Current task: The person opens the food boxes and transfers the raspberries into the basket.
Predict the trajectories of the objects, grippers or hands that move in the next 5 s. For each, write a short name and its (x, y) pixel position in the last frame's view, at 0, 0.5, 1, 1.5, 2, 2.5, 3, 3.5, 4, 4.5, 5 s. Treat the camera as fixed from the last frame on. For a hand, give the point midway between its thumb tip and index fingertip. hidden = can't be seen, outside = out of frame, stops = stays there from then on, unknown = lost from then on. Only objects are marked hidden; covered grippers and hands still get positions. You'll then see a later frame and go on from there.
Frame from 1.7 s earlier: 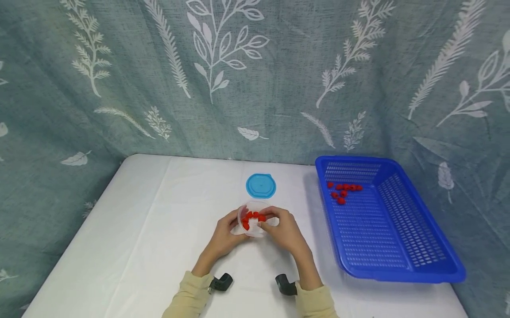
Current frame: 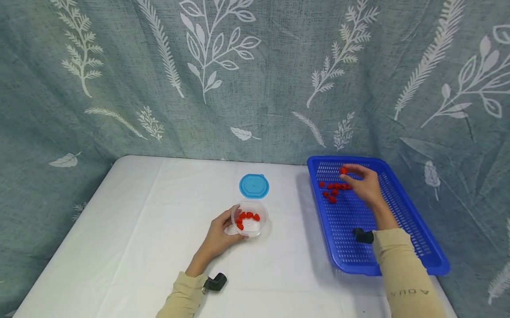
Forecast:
red raspberry: (343, 170) (346, 178) (343, 191) stops
right hand: (345, 170) (347, 180) (344, 192) (344, 193) (344, 180) (319, 174) (267, 204) (252, 218) (249, 221) stops

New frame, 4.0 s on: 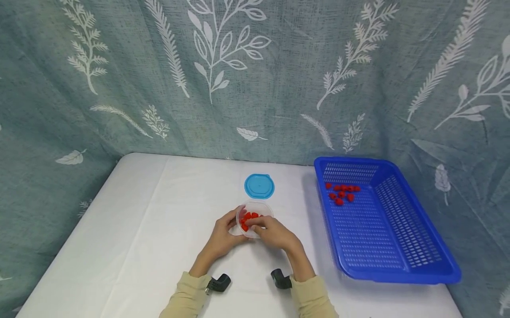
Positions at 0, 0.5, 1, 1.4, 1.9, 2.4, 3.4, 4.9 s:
red raspberry: (245, 227) (247, 229) (248, 229) (249, 230) (249, 228) (250, 227) (272, 220) (360, 191)
right hand: (256, 223) (256, 224) (256, 225) (255, 226) (256, 225) (257, 224) (275, 221) (361, 191)

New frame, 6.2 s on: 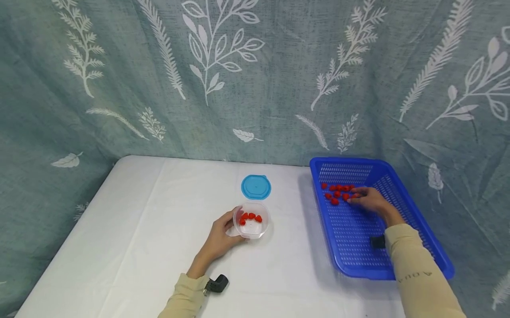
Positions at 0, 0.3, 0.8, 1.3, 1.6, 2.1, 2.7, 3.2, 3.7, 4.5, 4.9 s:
red raspberry: (252, 216) (252, 216) (252, 216) (252, 216) (252, 216) (251, 218) (247, 223) stops
right hand: (353, 195) (350, 191) (309, 183) (262, 213) (259, 216) (258, 216) (256, 221) (254, 226) stops

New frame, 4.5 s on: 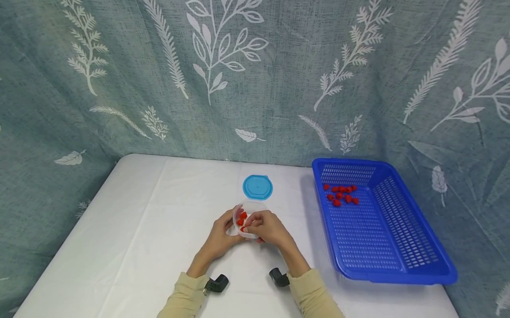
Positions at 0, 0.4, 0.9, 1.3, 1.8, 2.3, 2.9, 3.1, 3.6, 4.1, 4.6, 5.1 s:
red raspberry: (244, 229) (247, 227) (253, 225) (259, 224) (277, 210) (315, 187) (349, 175) (355, 177) (356, 192) stops
right hand: (252, 226) (254, 225) (258, 224) (263, 222) (279, 210) (316, 187) (351, 174) (357, 177) (366, 182) (363, 181) (343, 163) (305, 178)

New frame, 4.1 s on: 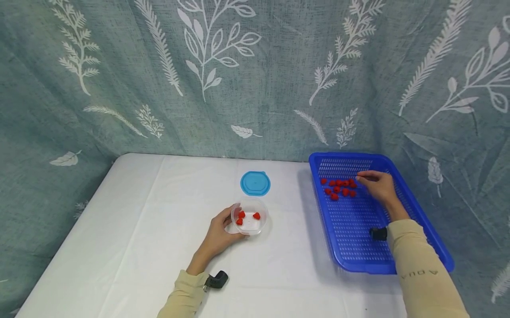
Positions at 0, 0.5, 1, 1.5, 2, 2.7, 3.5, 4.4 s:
red raspberry: (257, 216) (257, 216) (257, 216) (257, 216) (257, 216) (254, 220) (249, 228) (248, 226)
right hand: (360, 175) (339, 157) (301, 173) (266, 203) (259, 213) (256, 215) (254, 225) (253, 222)

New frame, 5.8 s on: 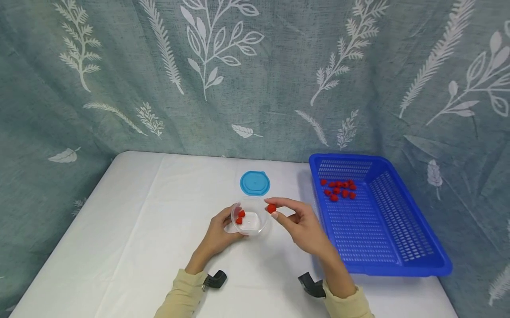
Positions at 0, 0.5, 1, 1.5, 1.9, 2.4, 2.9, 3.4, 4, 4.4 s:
red raspberry: (271, 208) (323, 176) (352, 170) (353, 188) (352, 190) stops
right hand: (275, 206) (324, 175) (352, 170) (355, 188) (354, 187) (353, 179) (337, 170) (295, 190) (258, 205) (253, 208)

